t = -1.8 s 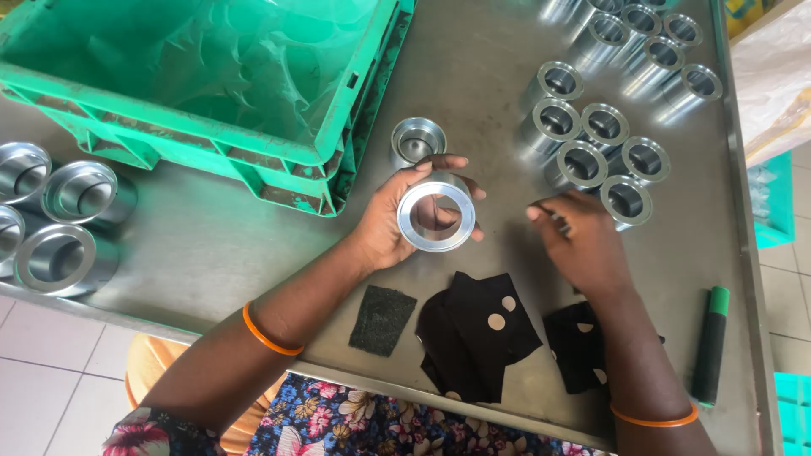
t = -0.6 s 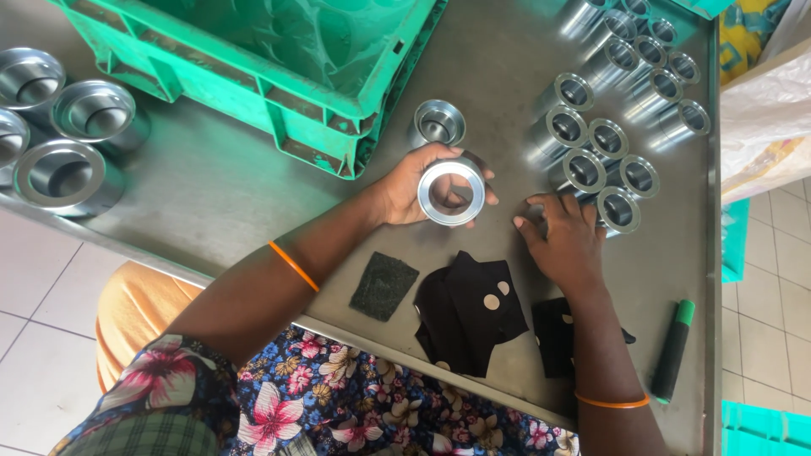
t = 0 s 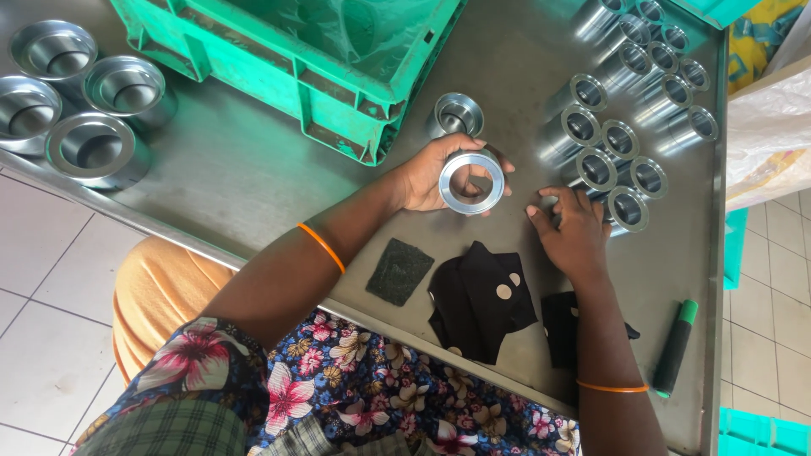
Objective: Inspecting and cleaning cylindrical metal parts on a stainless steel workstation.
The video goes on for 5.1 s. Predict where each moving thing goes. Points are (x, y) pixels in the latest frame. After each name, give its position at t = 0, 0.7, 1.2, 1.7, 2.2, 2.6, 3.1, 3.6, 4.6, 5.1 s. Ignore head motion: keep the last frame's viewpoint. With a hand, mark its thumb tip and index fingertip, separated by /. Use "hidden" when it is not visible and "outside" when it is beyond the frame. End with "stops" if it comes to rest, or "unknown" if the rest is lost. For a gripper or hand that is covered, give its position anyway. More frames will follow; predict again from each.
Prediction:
shiny steel cylindrical ring: (471, 181) (473, 178) (482, 186) (485, 187) (484, 186) (484, 185) (485, 186) (484, 180) (490, 184) (480, 174)
dark grey sandpaper piece: (549, 210) (568, 220) (505, 227) (498, 223) (499, 226) (503, 221) (501, 223) (511, 216) (490, 210) (489, 163)
left hand: (476, 140)/(507, 168) (477, 137)/(509, 166) (486, 147)/(511, 172) (488, 149)/(509, 182) (489, 148)/(502, 182) (486, 149)/(511, 168) (488, 150)/(510, 171) (485, 141)/(507, 163) (500, 145)/(521, 168) (488, 138)/(506, 161)
right hand: (529, 214)/(544, 196) (549, 220)/(569, 211) (487, 228)/(491, 213) (474, 230)/(495, 206) (476, 228)/(502, 216) (479, 227)/(504, 212) (479, 228)/(503, 213) (505, 214)/(514, 209) (470, 211)/(487, 202) (465, 168)/(493, 167)

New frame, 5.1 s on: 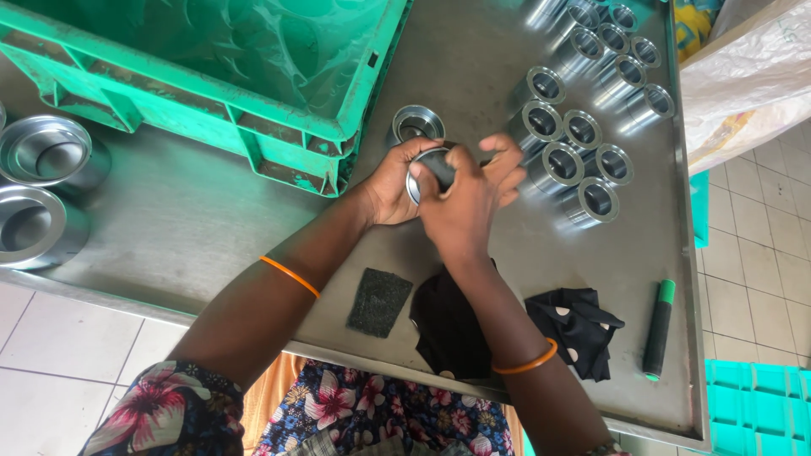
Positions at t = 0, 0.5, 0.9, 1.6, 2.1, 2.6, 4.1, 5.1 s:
dark grey sandpaper piece: (437, 166) (433, 209) (431, 162) (425, 176) (423, 185) (447, 204) (436, 191) (440, 194)
left hand: (435, 138)/(457, 160) (438, 148)/(459, 163) (424, 142)/(449, 158) (423, 138)/(446, 154) (422, 139)/(440, 153) (432, 146)/(456, 159) (435, 140)/(458, 153) (436, 148)/(458, 161)
right hand: (413, 174)/(442, 170) (419, 219)/(432, 196) (410, 166)/(436, 164) (405, 179)/(424, 175) (408, 196)/(420, 173) (425, 208)/(451, 196) (416, 196)/(439, 189) (411, 201)/(438, 192)

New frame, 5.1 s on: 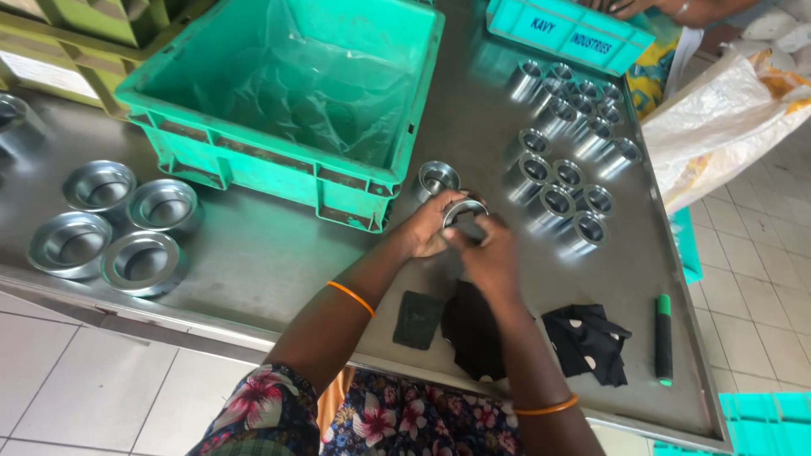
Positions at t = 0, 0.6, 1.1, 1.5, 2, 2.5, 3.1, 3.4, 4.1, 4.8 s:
shiny steel cylindrical ring: (464, 219) (461, 221) (459, 222) (456, 229) (459, 238) (440, 219) (422, 210) stops
shiny steel cylindrical ring: (553, 205) (553, 205) (553, 205) (553, 205) (572, 200) (559, 217) (568, 222) (575, 207) (580, 204) (555, 211)
dark grey sandpaper piece: (468, 228) (480, 202) (465, 231) (487, 262) (509, 298) stops
left hand: (461, 191)/(480, 201) (462, 191)/(477, 204) (462, 195)/(479, 202) (455, 198)/(476, 201) (475, 221)/(496, 173) (469, 252)/(468, 224) (532, 269)/(530, 251) (533, 265)/(533, 247) (533, 270)/(533, 245) (527, 266)/(524, 248)
right hand: (444, 235)/(465, 227) (461, 204)/(483, 196) (446, 236)/(458, 221) (469, 264)/(476, 246) (534, 232)/(555, 206) (528, 243)/(536, 229) (522, 238)/(518, 217) (539, 236)/(526, 206) (522, 238)/(525, 205) (517, 247)/(511, 216)

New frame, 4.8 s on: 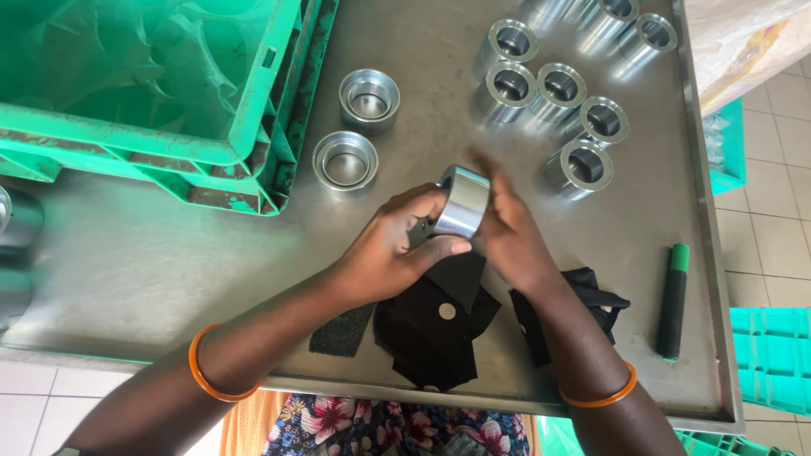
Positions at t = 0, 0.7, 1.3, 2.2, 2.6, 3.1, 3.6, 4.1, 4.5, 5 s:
shiny steel cylindrical ring: (461, 203) (466, 258) (477, 219) (465, 255) (468, 253) (466, 243) (459, 248) (460, 242) (461, 249) (454, 247)
dark grey sandpaper piece: (459, 276) hidden hidden (494, 229) (489, 232) (482, 235) (480, 240) (478, 244) (477, 236) (475, 227)
left hand: (464, 252)/(462, 224) (474, 305)/(479, 277) (464, 267)/(477, 230) (486, 281)/(484, 257) (478, 272)/(481, 246) (470, 269)/(479, 236) (458, 275)/(473, 251) (457, 271)/(466, 242) (459, 277)/(470, 248) (445, 290)/(473, 250)
right hand: (464, 212)/(456, 167) (479, 191)/(447, 217) (402, 303)/(396, 265) (487, 158)/(449, 182) (412, 207)/(404, 201) (424, 181)/(413, 185) (423, 173)/(408, 182) (452, 166)/(424, 181) (420, 180)/(402, 180) (452, 159)/(427, 174)

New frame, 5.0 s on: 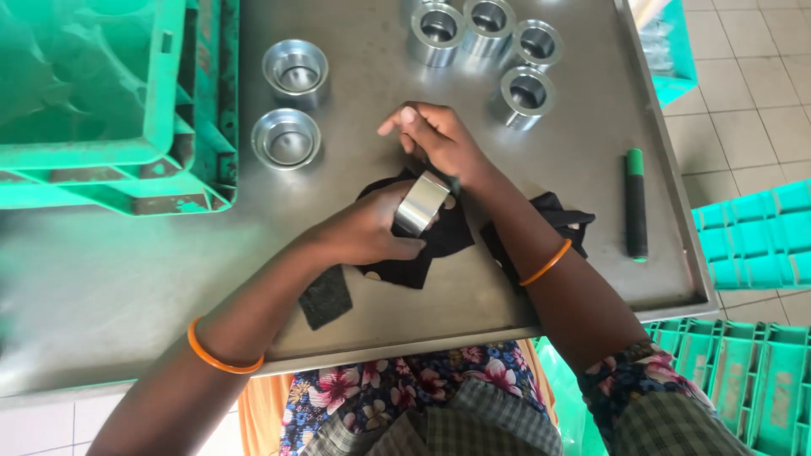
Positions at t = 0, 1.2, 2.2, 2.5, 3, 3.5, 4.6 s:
shiny steel cylindrical ring: (422, 204) (415, 210) (418, 216) (416, 234) (407, 181) (421, 166) (416, 149)
dark grey sandpaper piece: (444, 180) hidden (486, 209) (468, 243) hidden hidden hidden
left hand: (425, 250)/(445, 204) (412, 251)/(437, 208) (428, 255)/(439, 215) (423, 253)/(439, 211) (420, 222)/(429, 189) (419, 224)/(423, 183) (422, 202)/(423, 159)
right hand: (404, 111)/(383, 134) (388, 141)/(397, 134) (401, 137)/(379, 143) (350, 199)/(342, 173) (396, 137)/(402, 120) (427, 151)/(415, 107) (430, 138)/(410, 90)

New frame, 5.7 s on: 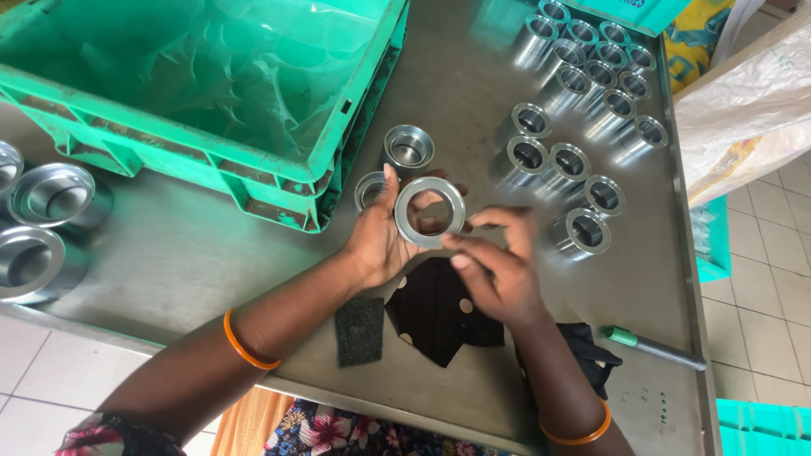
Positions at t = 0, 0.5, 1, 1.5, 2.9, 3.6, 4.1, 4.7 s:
shiny steel cylindrical ring: (430, 212) (409, 217) (427, 233) (439, 200) (446, 180) stops
shiny steel cylindrical ring: (582, 234) (582, 234) (552, 220) (541, 220) (483, 223) (474, 223) (439, 209) (435, 249)
left hand: (385, 168)/(443, 175) (399, 172)/(414, 136) (440, 215)/(444, 180) (449, 240)/(459, 205) (470, 253)/(480, 233) (453, 214)/(467, 226) (394, 171)/(448, 185) (445, 222)/(460, 188)
right hand: (456, 258)/(451, 235) (443, 267)/(420, 260) (525, 206)/(538, 210) (534, 222)/(535, 200) (484, 226)/(482, 187) (486, 209)/(467, 210) (474, 249)/(463, 222) (510, 253)/(469, 275)

